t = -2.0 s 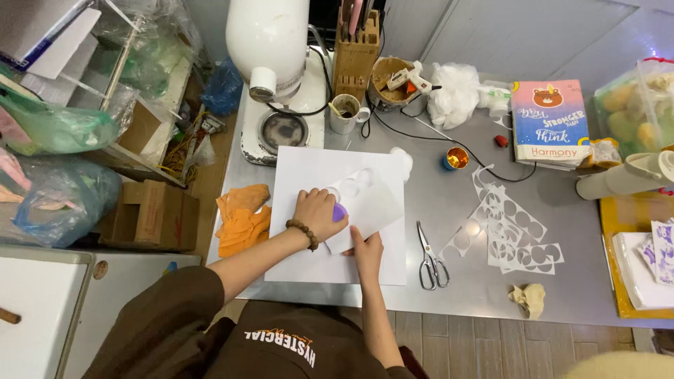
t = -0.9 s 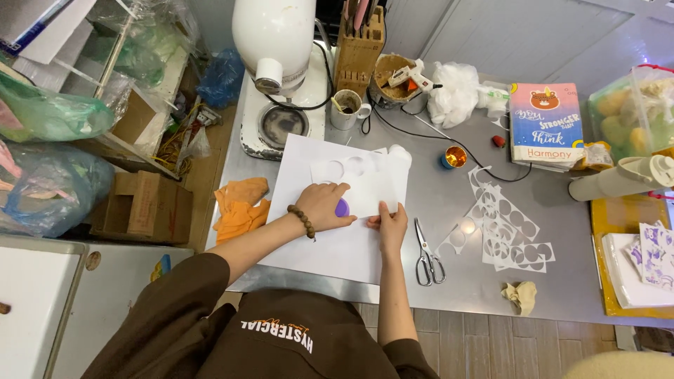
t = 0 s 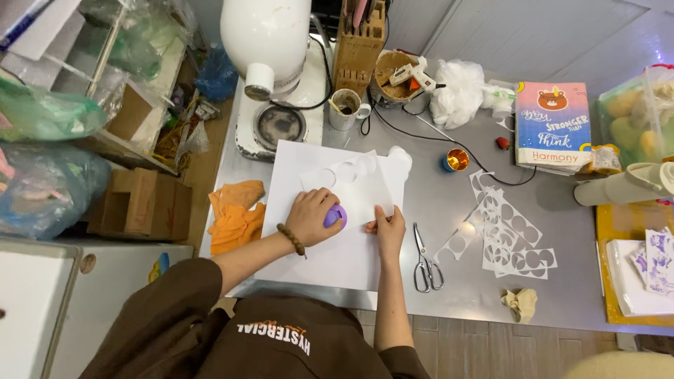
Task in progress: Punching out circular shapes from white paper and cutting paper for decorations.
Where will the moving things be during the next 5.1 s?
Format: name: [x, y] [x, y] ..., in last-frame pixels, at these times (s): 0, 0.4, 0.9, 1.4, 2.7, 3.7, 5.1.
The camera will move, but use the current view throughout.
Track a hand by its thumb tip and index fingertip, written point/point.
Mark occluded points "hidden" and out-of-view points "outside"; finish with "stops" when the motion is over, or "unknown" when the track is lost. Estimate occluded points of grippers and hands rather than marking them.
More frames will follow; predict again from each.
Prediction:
purple circle punch: [330, 217] [332, 216] [316, 214] [316, 214] [331, 209] [329, 224] [329, 230]
small white paper with punched holes: [353, 189] [377, 192] [396, 192] [400, 215] [352, 223] [353, 203] [350, 201]
left hand: [341, 222]/[337, 205] [351, 205]/[346, 181] [379, 225]/[380, 222] [368, 224]/[367, 219] [350, 213]/[338, 198] [348, 217]/[337, 200] [348, 217]/[332, 205]
right hand: [379, 208]/[379, 208] [406, 210]/[407, 210] [395, 233]/[408, 233] [384, 251]/[400, 252] [347, 253]/[363, 252] [349, 232]/[362, 225] [368, 223]/[361, 224]

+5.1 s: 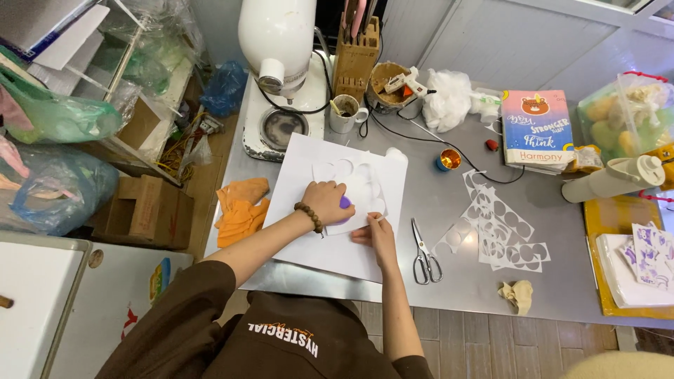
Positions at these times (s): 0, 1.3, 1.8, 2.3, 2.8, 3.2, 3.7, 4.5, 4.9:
purple circle punch: [339, 203] [328, 220] stops
small white paper with punched holes: [355, 195] [368, 180] [364, 172] [400, 166] [398, 167] [403, 172] [414, 189] [427, 217] [398, 225]
metal scissors: [423, 256] [424, 251] [433, 259] [396, 265] [394, 266] [399, 266] [403, 260] [406, 287] [439, 276]
left hand: [354, 207]/[338, 198] [362, 196]/[345, 206] [356, 190]/[338, 200] [387, 189]/[368, 196] [389, 191]/[364, 198] [394, 200]/[367, 205] [396, 216]/[373, 216] [416, 236]/[406, 240] [390, 241]/[370, 236]
right hand: [372, 215]/[365, 217] [423, 275]/[438, 261] [423, 278]/[442, 252] [388, 285]/[379, 253] [378, 278]/[381, 259] [387, 281]/[383, 247] [393, 265]/[388, 249] [401, 272]/[406, 259] [436, 287]/[419, 263]

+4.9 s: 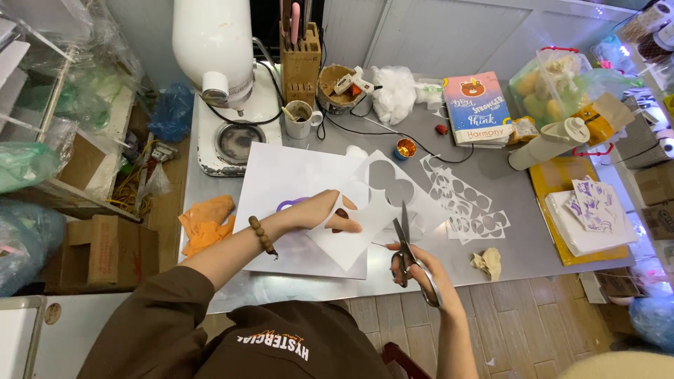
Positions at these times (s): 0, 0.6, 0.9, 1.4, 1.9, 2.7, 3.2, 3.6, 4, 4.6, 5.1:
small white paper with punched holes: [363, 216] [357, 226] [352, 227] [350, 232] [352, 251] [377, 184] [370, 163] [372, 170] [374, 171] [389, 190] [439, 181]
metal scissors: [409, 256] [416, 263] [413, 264] [401, 258] [407, 234] [412, 225] [378, 247] [377, 241] [378, 243] [383, 236] [434, 214]
left hand: [358, 231]/[339, 231] [346, 241]/[336, 236] [345, 239]/[332, 231] [346, 242]/[335, 234] [346, 267]/[329, 250] [373, 201]/[365, 209] [357, 176]/[343, 185] [358, 186]/[344, 194] [362, 191]/[355, 195] [372, 210]/[371, 209] [428, 197]/[423, 196]
right hand: [408, 267]/[390, 249] [423, 284]/[395, 256] [407, 290]/[400, 267] [398, 278]/[388, 262] [380, 255]/[392, 233] [384, 217]/[404, 215] [371, 251]/[363, 239] [367, 247]/[361, 233] [361, 243]/[362, 234] [365, 230]/[367, 232] [422, 203]/[424, 204]

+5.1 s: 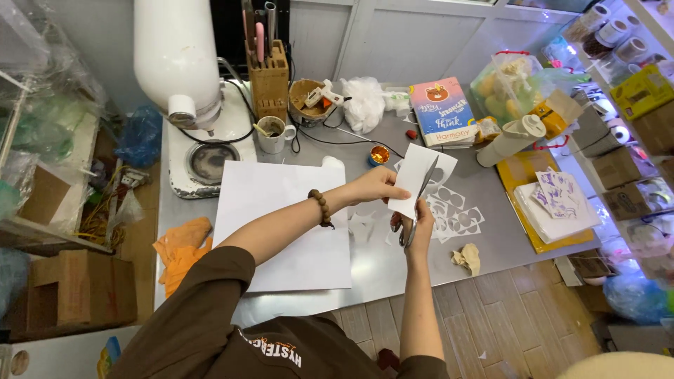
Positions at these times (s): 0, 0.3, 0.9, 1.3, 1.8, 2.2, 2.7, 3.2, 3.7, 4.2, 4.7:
small white paper with punched holes: [414, 180] [423, 185] [383, 178] [323, 181] [333, 210] [324, 219] [328, 220] [329, 221] [331, 220] stops
metal scissors: [413, 213] [413, 224] [398, 220] [385, 215] [390, 226] stops
short holed paper offcut: [442, 171] [395, 204] stops
left hand: [405, 197]/[401, 196] [419, 201]/[414, 199] [383, 189]/[376, 190] [330, 197]/[325, 198] [310, 199]/[301, 186] [311, 205]/[301, 195] [311, 208]/[305, 195] [311, 207]/[307, 199] [311, 207]/[308, 201] [321, 201]/[313, 197] [317, 205]/[319, 197]
right hand: [400, 203]/[402, 204] [416, 205]/[413, 204] [396, 226]/[406, 223] [380, 216]/[384, 208] [342, 235]/[343, 234] [334, 245]/[335, 246] [337, 245]/[338, 244] [339, 246]/[340, 246] [341, 245]/[342, 243] stops

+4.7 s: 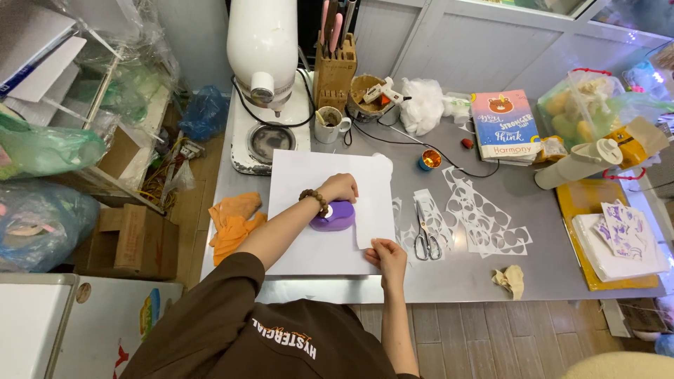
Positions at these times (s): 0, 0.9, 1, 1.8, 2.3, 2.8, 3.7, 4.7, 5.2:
purple circle punch: [333, 215] [333, 216] [336, 212] [345, 204] [352, 198] [354, 197] [351, 193] [354, 190] [353, 195]
small white paper with punched holes: [369, 217] [342, 236] [340, 235] [347, 232] [352, 230] [352, 204] [343, 209] [347, 209] [366, 199]
left hand: [354, 203]/[356, 196] [354, 207]/[339, 203] [359, 217]/[340, 202] [354, 212]/[337, 207] [363, 211]/[345, 185] [345, 195]/[341, 187] [345, 200]/[335, 199] [343, 206]/[338, 202] [341, 217]/[337, 201]
right hand: [374, 241]/[375, 241] [352, 253]/[353, 252] [349, 254]/[349, 253] [353, 253]/[351, 255] [356, 250]/[355, 251] [357, 231]/[364, 226] [352, 235]/[354, 235] [355, 233]/[356, 231] [381, 225]/[382, 223]

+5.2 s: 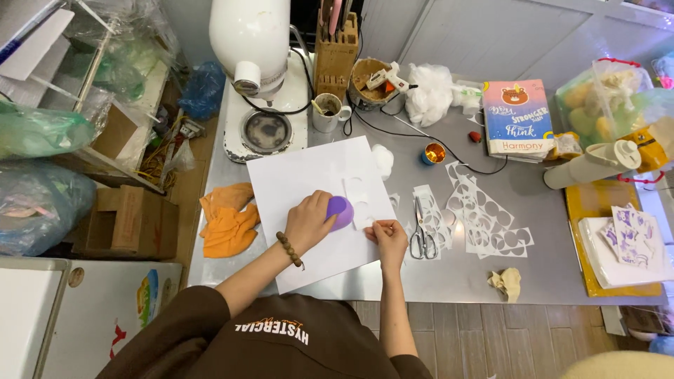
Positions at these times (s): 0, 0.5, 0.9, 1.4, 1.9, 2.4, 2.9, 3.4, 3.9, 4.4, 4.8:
purple circle punch: [335, 213] [273, 195] [255, 192] [253, 164] stops
small white paper with punched holes: [359, 200] [370, 205] [429, 214] [404, 223] stops
pile of white paper circles: hidden [325, 211] [325, 211] [335, 213] [313, 229] [315, 227] [314, 226] [308, 233] [305, 221] [297, 218] [326, 209]
left hand: [333, 217]/[329, 200] [281, 174]/[279, 171] [292, 193]/[284, 171] [330, 224]/[322, 197] [311, 224]/[312, 202] [311, 233]/[313, 204] [311, 224]/[306, 198] [306, 243]/[305, 214] [300, 232]/[301, 210] [297, 228]/[298, 206] [323, 209]/[327, 192]
right hand: [375, 225]/[377, 222] [394, 223]/[398, 222] [447, 235]/[451, 236] [397, 237]/[404, 231] [314, 261]/[324, 254] [313, 262]/[316, 257] [327, 253]/[332, 255] [318, 246]/[320, 234] [315, 232]/[317, 199] [413, 209]/[434, 194] [347, 205]/[339, 191]

